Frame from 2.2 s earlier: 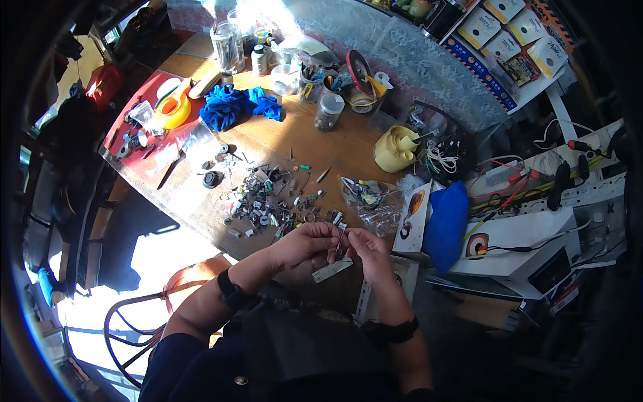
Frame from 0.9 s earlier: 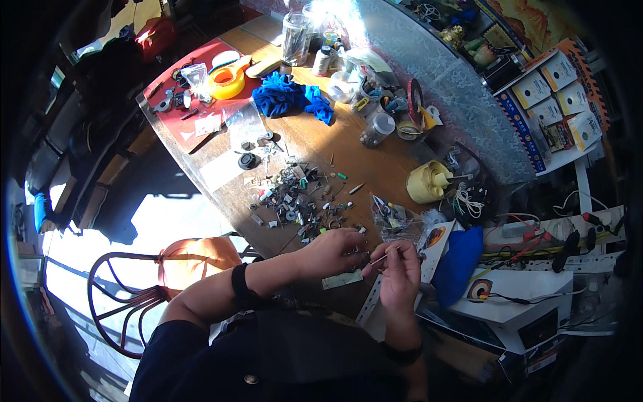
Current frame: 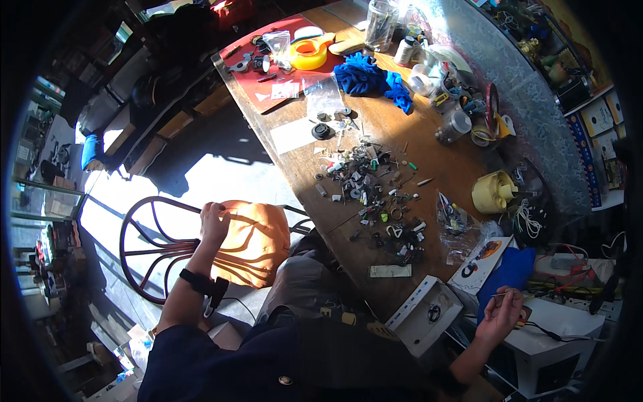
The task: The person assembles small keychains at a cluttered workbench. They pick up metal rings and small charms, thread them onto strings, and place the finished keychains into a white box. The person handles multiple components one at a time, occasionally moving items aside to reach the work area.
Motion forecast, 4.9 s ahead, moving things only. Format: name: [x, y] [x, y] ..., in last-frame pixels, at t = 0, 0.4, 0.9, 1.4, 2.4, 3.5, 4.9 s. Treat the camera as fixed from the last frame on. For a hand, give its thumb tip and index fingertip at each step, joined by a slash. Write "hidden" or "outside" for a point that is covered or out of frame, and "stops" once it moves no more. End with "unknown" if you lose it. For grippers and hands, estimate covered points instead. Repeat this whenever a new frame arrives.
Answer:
wooden chair with orange cushion: [219, 246] [202, 252] [203, 257] [232, 298] [315, 335] hidden hidden
long thin black string: [492, 296] [470, 299] [438, 317] [448, 325] [460, 310] [468, 271] [449, 306]
left hand: [226, 215]/[220, 209] [150, 277]/[132, 277] [150, 280]/[151, 284] [184, 325]/[184, 327] [449, 305]/[459, 294] [344, 167]/[342, 168] [416, 279]/[402, 288]
right hand: [514, 293]/[509, 290] [491, 293]/[486, 291] [459, 313]/[457, 312] [459, 321]/[457, 321] [480, 305]/[475, 303] [531, 300]/[525, 296] [512, 334]/[507, 330]

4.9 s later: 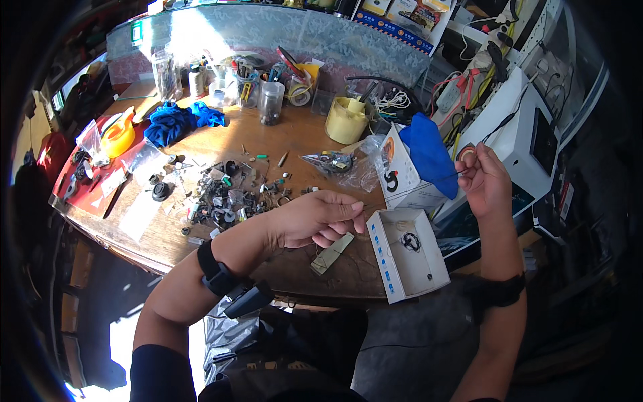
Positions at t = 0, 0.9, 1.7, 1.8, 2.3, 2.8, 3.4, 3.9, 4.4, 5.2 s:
long thin black string: [414, 191] [403, 225] [427, 192] [423, 195] [413, 197] [410, 203] [409, 211] [409, 213] [405, 205] [345, 194]
left hand: [357, 206]/[357, 229] [282, 167]/[286, 174] [367, 229]/[370, 233] [357, 229]/[361, 235] [349, 229]/[355, 233] [349, 246]/[360, 246] [350, 249]/[358, 250] [351, 249]/[359, 252] [314, 222]/[315, 225] [336, 152]/[346, 172]
right hand: [483, 144]/[476, 149] [524, 212]/[521, 217] [506, 97]/[497, 99] [511, 101]/[504, 103] [515, 103]/[510, 104] [508, 106]/[501, 106] [503, 113]/[498, 116] [502, 117]/[497, 119] [517, 149]/[512, 149] [378, 206]/[355, 199]

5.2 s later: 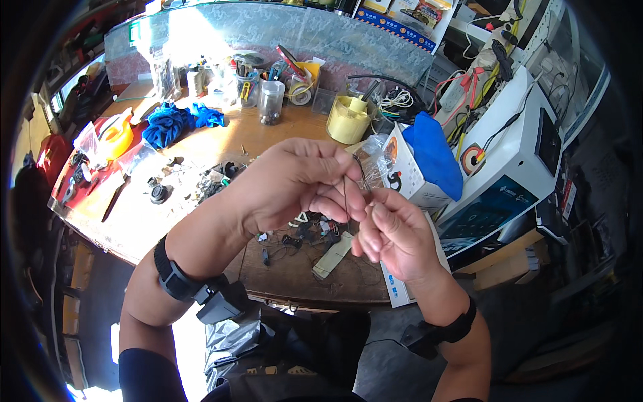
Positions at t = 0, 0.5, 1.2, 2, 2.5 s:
long thin black string: [349, 199] [361, 234] [334, 242] [336, 245] [336, 272]
left hand: [340, 155]/[350, 176] [337, 214]/[343, 231] [329, 218]/[333, 231] [332, 245]/[340, 255] [341, 268]/[346, 269]
right hand: [384, 211]/[359, 203] [381, 216]/[377, 216] [340, 250]/[342, 246] [337, 269]/[331, 233] [345, 282]/[354, 282]

